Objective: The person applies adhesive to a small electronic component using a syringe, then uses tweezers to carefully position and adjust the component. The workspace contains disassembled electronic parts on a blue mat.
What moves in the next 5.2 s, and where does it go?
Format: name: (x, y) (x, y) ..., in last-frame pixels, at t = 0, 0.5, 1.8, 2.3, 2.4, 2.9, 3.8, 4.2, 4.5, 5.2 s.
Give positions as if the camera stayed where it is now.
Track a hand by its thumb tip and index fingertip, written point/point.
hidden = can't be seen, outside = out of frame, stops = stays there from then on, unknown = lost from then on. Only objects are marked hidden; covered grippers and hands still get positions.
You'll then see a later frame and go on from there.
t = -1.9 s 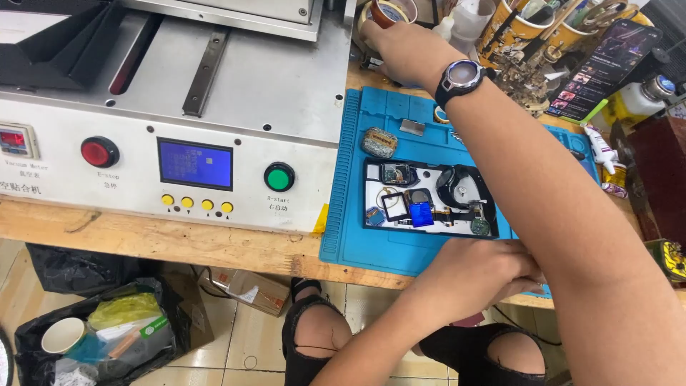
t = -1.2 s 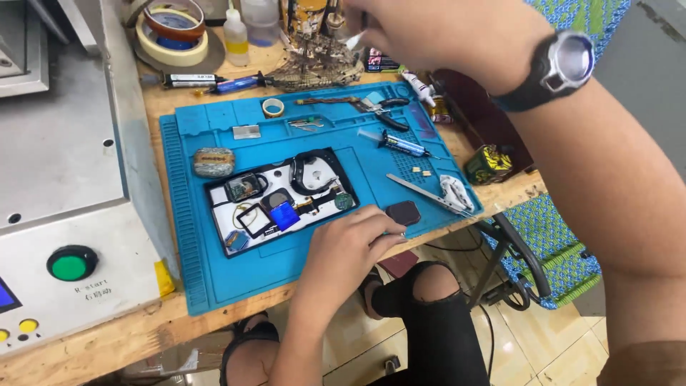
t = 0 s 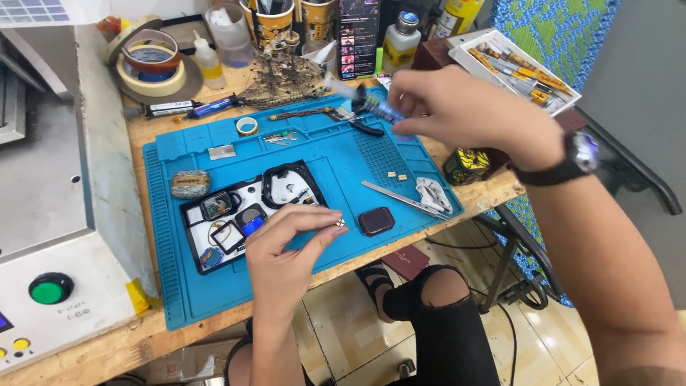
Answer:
black UV adhesive syringe with blue label: (373, 104) (452, 178) (462, 212) stops
tiny round gold component: (340, 223) (344, 261) (392, 259) stops
left hand: (342, 225)/(339, 221) (353, 265)/(337, 253) (395, 263)/(386, 250) (397, 264)/(387, 251) (399, 264)/(389, 251) (398, 264)/(388, 250) (396, 262)/(386, 249) (394, 262)/(388, 248) (397, 263)/(388, 248) (392, 260)/(391, 247)
right hand: (394, 131)/(398, 113) (452, 207)/(441, 187) (458, 244)/(447, 223) (460, 251)/(452, 227) stops

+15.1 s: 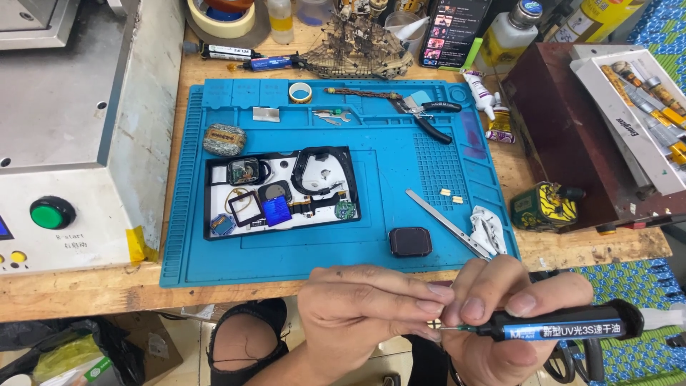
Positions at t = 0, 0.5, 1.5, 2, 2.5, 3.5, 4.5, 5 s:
right hand: (528, 351)/(523, 311) (524, 351)/(522, 313) (528, 348)/(520, 311) (529, 349)/(521, 311) (533, 343)/(523, 309) stops

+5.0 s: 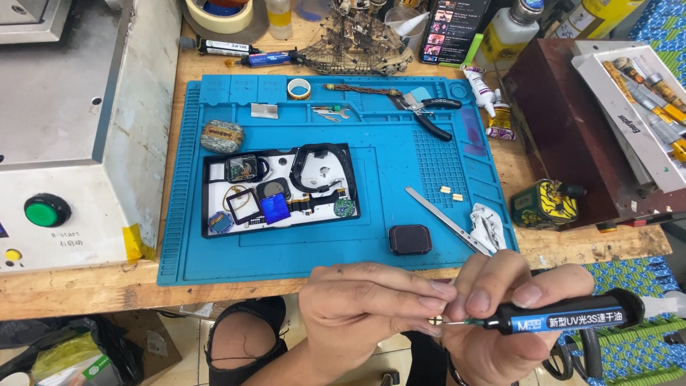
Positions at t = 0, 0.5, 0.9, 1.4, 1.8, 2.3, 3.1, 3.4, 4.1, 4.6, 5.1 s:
black UV adhesive syringe with blue label: (568, 313) (569, 314) (570, 314) (570, 309) (511, 201) (444, 208) (433, 210) stops
tiny round gold component: (435, 321) (436, 320) (436, 319) (435, 315) (393, 282) (379, 273) (386, 274) (394, 281) (396, 286) (393, 290) (414, 303)
long metal tweezers: (450, 221) (450, 221) (450, 221) (450, 221) (450, 221) (450, 221) (450, 221) (450, 221) (462, 232) (485, 189) (586, 236)
left hand: (430, 318)/(434, 307) (432, 319)/(435, 307) (432, 318)/(436, 305) (433, 317)/(435, 303) (387, 283)/(394, 273) (378, 275)/(377, 265) (382, 274)/(383, 265) (388, 282)/(390, 273) (395, 286)/(392, 280) (390, 290)/(389, 282) (410, 307)/(410, 294)
right hand: (539, 339)/(525, 305) (539, 340)/(527, 305) (539, 341)/(527, 302) (542, 337)/(523, 295) (508, 227)/(484, 215) (441, 228)/(458, 220) (472, 236)/(469, 222) (485, 231)/(490, 220) (469, 245)/(467, 233) (506, 224)/(505, 210) (550, 253)/(532, 236)

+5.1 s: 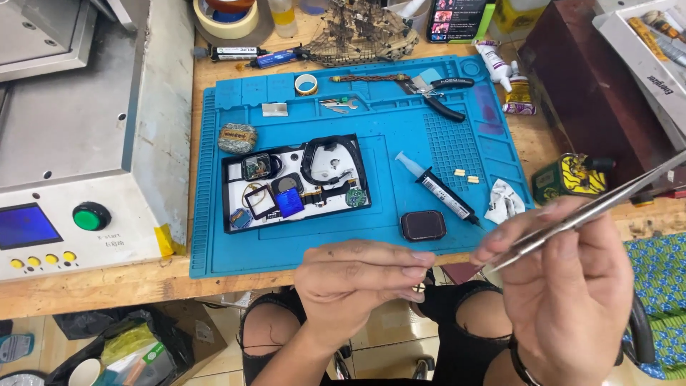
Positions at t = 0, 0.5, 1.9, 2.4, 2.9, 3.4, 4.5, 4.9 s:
tiny round gold component: (418, 287) (432, 288) (431, 284) (429, 282) (430, 281) (433, 278) (468, 240) (472, 252)
long metal tweezers: (587, 212) (569, 233) (557, 242) (554, 239) (554, 237) (553, 234) (604, 216) (617, 226)
left hand: (415, 291)/(414, 279) (422, 287)/(427, 278) (424, 287)/(425, 275) (421, 285)/(424, 274) (423, 285)/(421, 270) (429, 287)/(423, 265) (439, 356)/(445, 303) outside/(502, 369)
right hand: (563, 232)/(545, 216) (532, 250)/(518, 237) (522, 251)/(505, 245) (519, 249)/(503, 246) (517, 246)/(501, 245) (519, 246)/(499, 243) (559, 217)/(543, 215) (567, 226)/(550, 224)

